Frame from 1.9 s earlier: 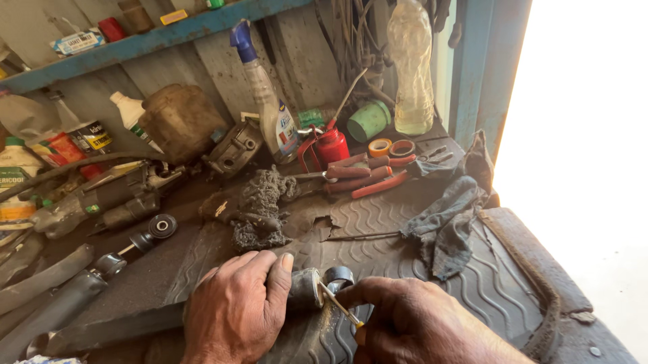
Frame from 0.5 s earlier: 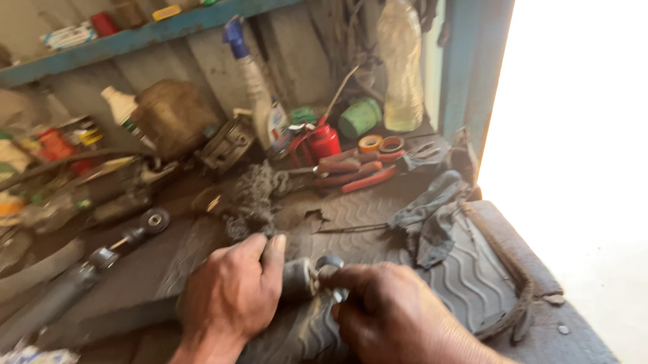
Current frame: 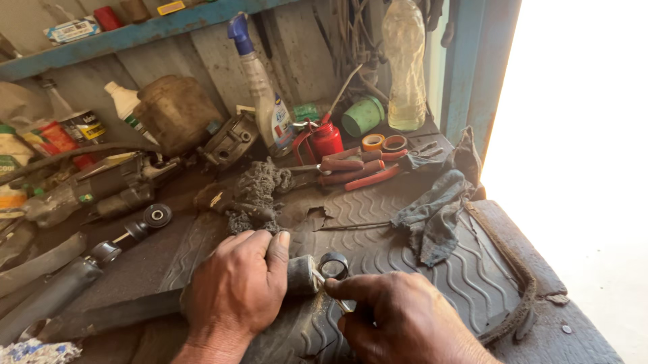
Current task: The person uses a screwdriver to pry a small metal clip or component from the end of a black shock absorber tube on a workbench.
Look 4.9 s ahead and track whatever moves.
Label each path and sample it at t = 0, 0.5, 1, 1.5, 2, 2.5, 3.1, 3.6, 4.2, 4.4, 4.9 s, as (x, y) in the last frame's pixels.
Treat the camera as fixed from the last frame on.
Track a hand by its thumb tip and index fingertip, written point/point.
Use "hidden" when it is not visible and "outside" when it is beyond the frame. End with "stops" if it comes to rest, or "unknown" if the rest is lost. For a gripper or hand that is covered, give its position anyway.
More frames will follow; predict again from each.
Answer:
right hand: (354, 318)/(333, 289) (345, 310)/(327, 286) (356, 326)/(337, 297) (344, 316)/(328, 289) (349, 321)/(333, 296) (347, 322)/(331, 292) (341, 308)/(326, 281) (343, 327)/(323, 297) (340, 326)/(322, 300) (343, 311)/(321, 285) (340, 328)/(322, 299)

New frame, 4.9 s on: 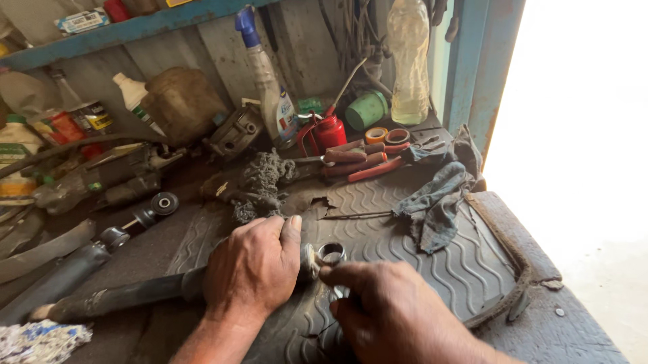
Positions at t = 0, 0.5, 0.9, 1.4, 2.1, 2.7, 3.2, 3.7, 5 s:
yellow-handled screwdriver: (338, 293) (338, 292) (336, 294) (337, 287) (337, 297) (339, 284) (351, 298) stops
left hand: (296, 215)/(284, 242) (295, 213)/(283, 241) (292, 214)/(284, 240) (297, 216)/(286, 240) (295, 211)/(283, 248) (297, 210)/(281, 246) (291, 213)/(272, 243) (285, 214)/(268, 254) (285, 215)/(267, 253)
right hand: (341, 308)/(324, 281) (341, 304)/(323, 277) (337, 308)/(320, 283) (336, 300)/(318, 277) (339, 306)/(321, 280) (334, 298)/(317, 268) (360, 308)/(337, 278) (354, 305)/(329, 277) (355, 316)/(332, 286)

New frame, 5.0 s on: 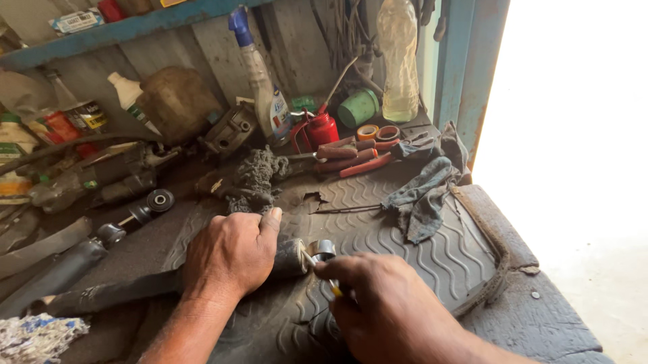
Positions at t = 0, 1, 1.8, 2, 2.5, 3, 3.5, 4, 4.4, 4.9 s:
left hand: (277, 211)/(260, 249) (276, 213)/(262, 245) (278, 211)/(263, 248) (279, 210)/(265, 245) (278, 211)/(267, 244) (289, 211)/(274, 237) (288, 209)/(274, 244) (290, 214)/(276, 243) (288, 210)/(274, 241) (287, 212)/(269, 247)
right hand: (344, 308)/(322, 279) (346, 310)/(326, 281) (330, 309)/(313, 274) (331, 310)/(313, 277) (344, 310)/(318, 277) (336, 296)/(313, 272) (336, 303)/(312, 279) (339, 292)/(321, 270) (333, 301)/(316, 276) (336, 296)/(317, 275)

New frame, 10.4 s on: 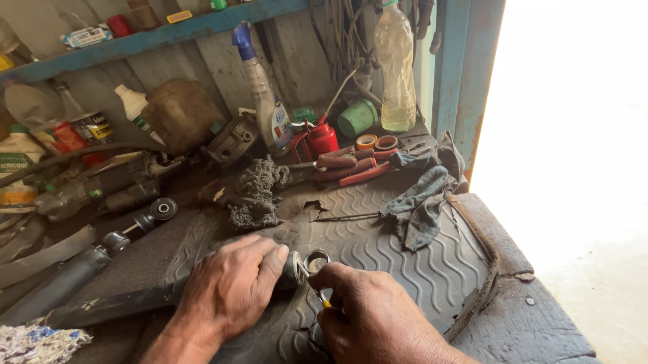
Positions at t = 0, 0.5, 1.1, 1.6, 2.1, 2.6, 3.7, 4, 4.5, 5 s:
yellow-handled screwdriver: (326, 303) (325, 290) (323, 288) (324, 296) (325, 301) (326, 299) (324, 293) (324, 298) (325, 297) (330, 311)
left hand: (281, 244)/(277, 259) (281, 240)/(275, 248) (284, 223)/(270, 249) (284, 223)/(268, 256) (284, 216)/(265, 251) (281, 223)/(268, 264) (280, 218)/(265, 251) stops
right hand: (333, 313)/(315, 285) (328, 298)/(313, 276) (330, 297)/(310, 273) (333, 301)/(307, 280) (333, 306)/(309, 282) (332, 304)/(311, 285) (330, 305)/(313, 281) (329, 309)/(312, 285) (324, 305)/(306, 279) (334, 322)/(310, 296)

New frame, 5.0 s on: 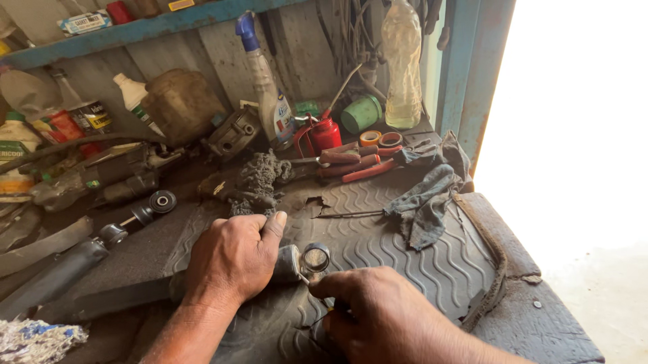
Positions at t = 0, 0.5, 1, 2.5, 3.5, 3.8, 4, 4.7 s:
yellow-handled screwdriver: (329, 307) (326, 290) (335, 302) (321, 300) (320, 310) (322, 302) (318, 294) (323, 291)
left hand: (282, 211)/(265, 247) (280, 241)/(269, 249) (273, 223)/(254, 261) (278, 223)/(264, 253) (276, 223)/(265, 238) (273, 230)/(263, 245) (273, 230)/(259, 250) (278, 217)/(259, 249)
right hand: (333, 318)/(309, 292) (330, 302)/(314, 279) (347, 319)/(322, 291) (327, 311)/(307, 283) (328, 311)/(308, 286) (328, 303)/(308, 279) (330, 301)/(312, 281) (333, 297)/(314, 275)

